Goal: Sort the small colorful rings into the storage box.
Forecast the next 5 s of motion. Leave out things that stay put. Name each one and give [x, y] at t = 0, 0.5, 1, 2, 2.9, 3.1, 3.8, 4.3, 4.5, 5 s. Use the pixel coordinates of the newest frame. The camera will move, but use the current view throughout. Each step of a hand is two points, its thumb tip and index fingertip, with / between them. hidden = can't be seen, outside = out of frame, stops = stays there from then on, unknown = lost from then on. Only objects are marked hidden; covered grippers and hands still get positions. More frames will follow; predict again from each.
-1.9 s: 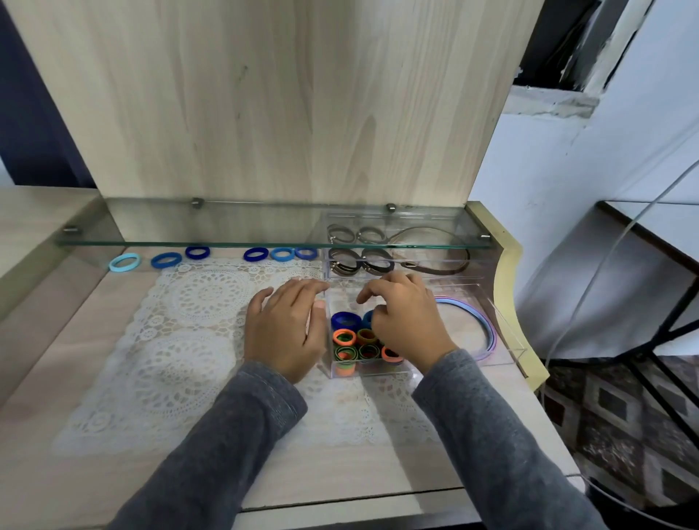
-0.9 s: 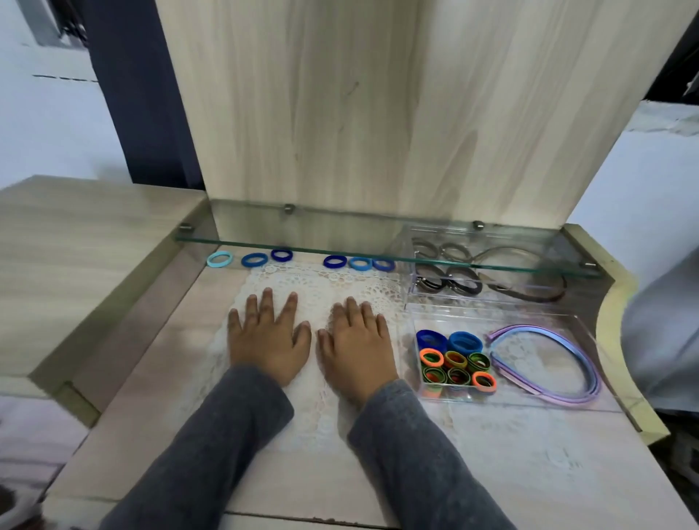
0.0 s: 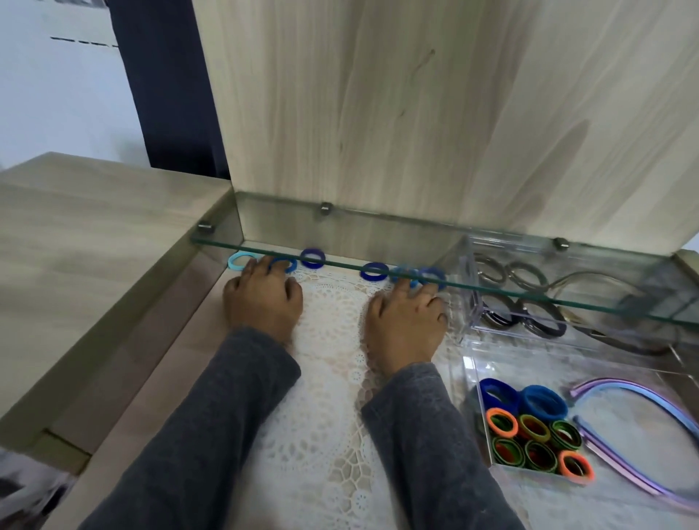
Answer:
medium blue ring: [283, 264] [316, 301] [336, 323] [336, 323] [336, 323] [336, 323] [336, 323] [336, 323] [336, 324] [360, 350]
light blue ring: [404, 276] [395, 288] [348, 304] [336, 318] [336, 318] [336, 318] [336, 318] [336, 318] [336, 320] [360, 345]
navy blue ring: [312, 258] [312, 258] [312, 258] [312, 258] [325, 297] [335, 311] [335, 313] [335, 313] [337, 314] [363, 339]
left hand: [288, 276]/[280, 257] [314, 310]/[313, 300] [304, 315]/[303, 296] [308, 268]/[305, 254] [324, 306]/[320, 304] [331, 324]/[327, 314] [300, 303]/[295, 283] [298, 310]/[276, 279] [297, 309]/[278, 279] [313, 323]/[327, 284]
right hand: [386, 293]/[413, 280] [401, 302]/[403, 292] [354, 315]/[357, 310] [370, 313]/[379, 293] [366, 314]/[377, 295] [367, 315]/[378, 295] [366, 315]/[377, 290] [355, 330]/[344, 313] [354, 328]/[345, 313] [370, 349]/[359, 328]

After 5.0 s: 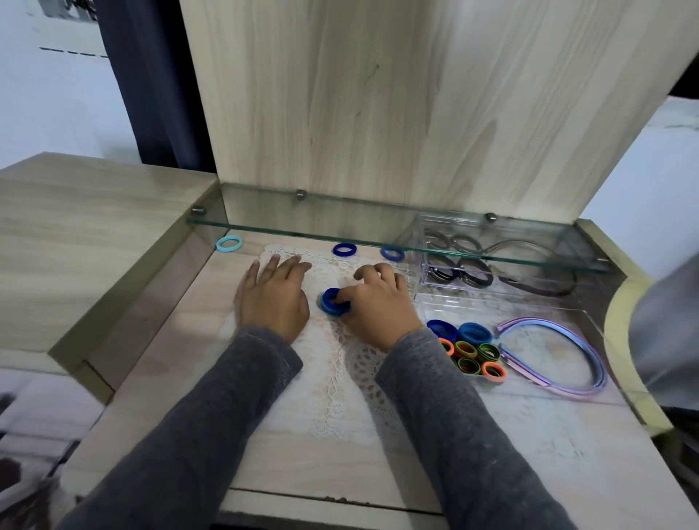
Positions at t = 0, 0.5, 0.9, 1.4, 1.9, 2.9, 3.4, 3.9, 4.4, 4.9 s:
medium blue ring: [334, 306] [351, 317] [366, 316] [434, 307] [444, 308] [436, 315] [438, 315] hidden hidden hidden
light blue ring: [334, 303] [351, 313] [367, 313] [436, 302] [446, 304] [436, 312] [438, 312] hidden hidden hidden
navy blue ring: [336, 298] [354, 308] [369, 306] [439, 296] [447, 298] [436, 308] stops
left hand: [294, 288]/[305, 256] [311, 309]/[326, 280] [337, 327]/[357, 294] [405, 321]/[423, 287] [409, 315]/[427, 284] [411, 329]/[431, 324] [406, 326]/[427, 311] [407, 327]/[427, 317] [415, 333]/[433, 330] [411, 329]/[431, 318]
right hand: [342, 304]/[333, 290] [352, 317]/[352, 301] [369, 318]/[367, 303] [443, 309]/[431, 291] [454, 309]/[442, 296] [452, 301]/[442, 296] [454, 296]/[440, 298] [446, 304]/[431, 306] [462, 311]/[456, 297] [462, 310]/[457, 297]

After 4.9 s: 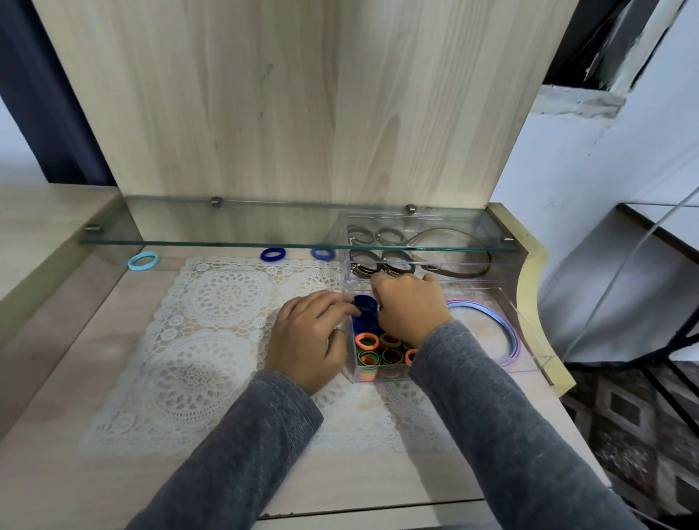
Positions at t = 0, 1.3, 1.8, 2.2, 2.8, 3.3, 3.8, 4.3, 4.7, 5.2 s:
turquoise ring: [143, 260] [143, 260] [143, 260] [166, 265] [227, 286] [241, 294] stops
navy blue ring: [273, 255] [273, 255] [273, 255] [273, 255] [273, 255] [273, 255] [273, 255] [276, 254] [275, 261] [244, 285]
royal blue ring: [323, 254] [323, 254] [323, 254] [311, 264] [299, 271] [246, 282] [245, 290] stops
left hand: [333, 328]/[355, 314] [231, 299]/[209, 271] [183, 274]/[144, 261] [164, 278]/[162, 274] [226, 295]/[224, 291] [211, 290]/[208, 271] [213, 289]/[204, 263] stops
right hand: [385, 301]/[381, 289] [267, 296]/[287, 273] [286, 272]/[316, 249] [293, 273]/[310, 264] [296, 276]/[300, 264] [252, 286]/[253, 282] [249, 287]/[247, 278] [294, 265]/[284, 247] [280, 267]/[280, 261] [256, 286]/[249, 284]

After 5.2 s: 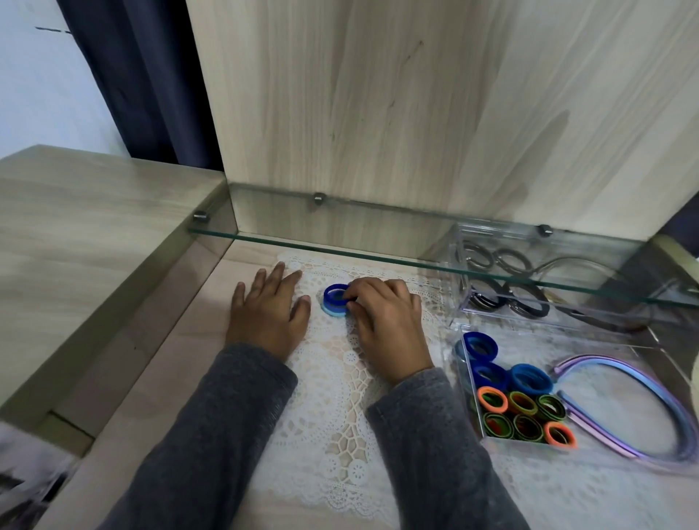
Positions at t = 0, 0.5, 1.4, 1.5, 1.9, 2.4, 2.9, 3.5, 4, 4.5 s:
turquoise ring: [335, 307] [335, 307] [350, 316] [355, 320] [365, 332] [382, 330] [505, 323] [548, 352] [533, 358] [532, 363]
navy blue ring: [339, 295] [339, 297] [353, 308] [359, 312] [369, 328] [388, 330] [527, 330] [577, 360] [563, 363] [556, 372]
royal blue ring: [336, 302] [336, 302] [351, 311] [356, 316] [366, 329] [385, 331] [519, 329] [570, 360] [557, 365] [553, 376]
left hand: [302, 296]/[296, 265] [302, 295]/[296, 264] [300, 295]/[299, 270] [298, 296]/[305, 279] [327, 327]/[336, 294] [356, 353]/[373, 311] [476, 352]/[495, 302] [497, 366]/[520, 329] [505, 374]/[520, 340] [467, 358]/[467, 323]
right hand: [354, 301]/[346, 297] [351, 314]/[342, 298] [368, 322]/[356, 299] [373, 322]/[360, 300] [385, 332]/[366, 313] [403, 331]/[382, 312] [524, 329]/[507, 311] [563, 356]/[546, 339] [546, 360]/[529, 345] [587, 355]/[557, 342]

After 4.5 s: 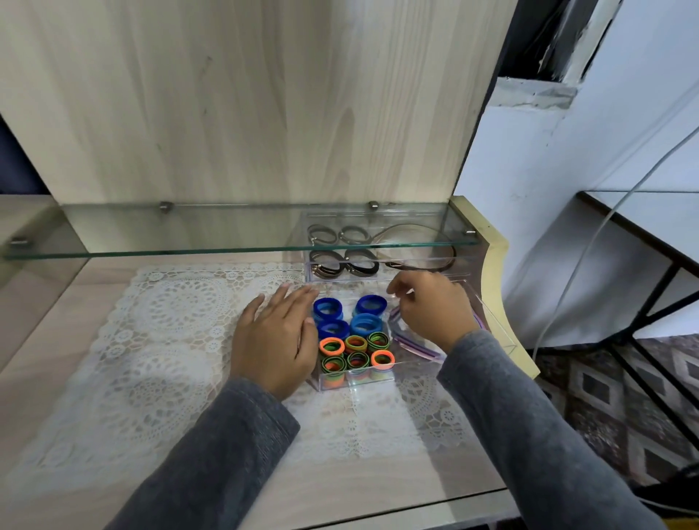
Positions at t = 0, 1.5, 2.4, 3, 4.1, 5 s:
left hand: [307, 318]/[314, 291] [305, 340]/[322, 312] [338, 379]/[351, 341] [337, 376]/[345, 340] [325, 379]/[315, 333] [325, 353]/[312, 316]
right hand: [405, 294]/[386, 290] [404, 317]/[384, 315] [372, 330]/[364, 321] [370, 333]/[364, 323] [456, 336]/[502, 311] [433, 353]/[490, 300]

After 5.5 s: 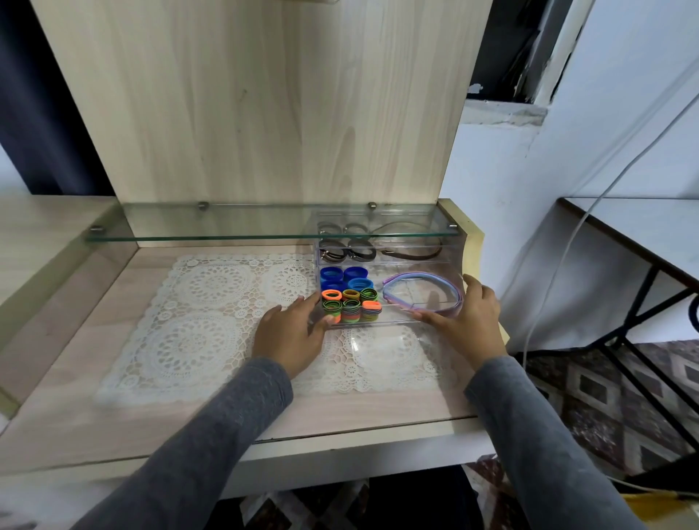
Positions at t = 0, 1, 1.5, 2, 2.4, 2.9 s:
clear plastic storage drawer: [391, 293] [383, 277] [378, 264] stops
left hand: [331, 310]/[321, 285] [328, 288]/[317, 291] [326, 274]/[305, 247] [322, 273]/[322, 250] stops
right hand: [414, 312]/[463, 272] [400, 291]/[446, 276] [392, 276]/[446, 255] [386, 269]/[444, 254] stops

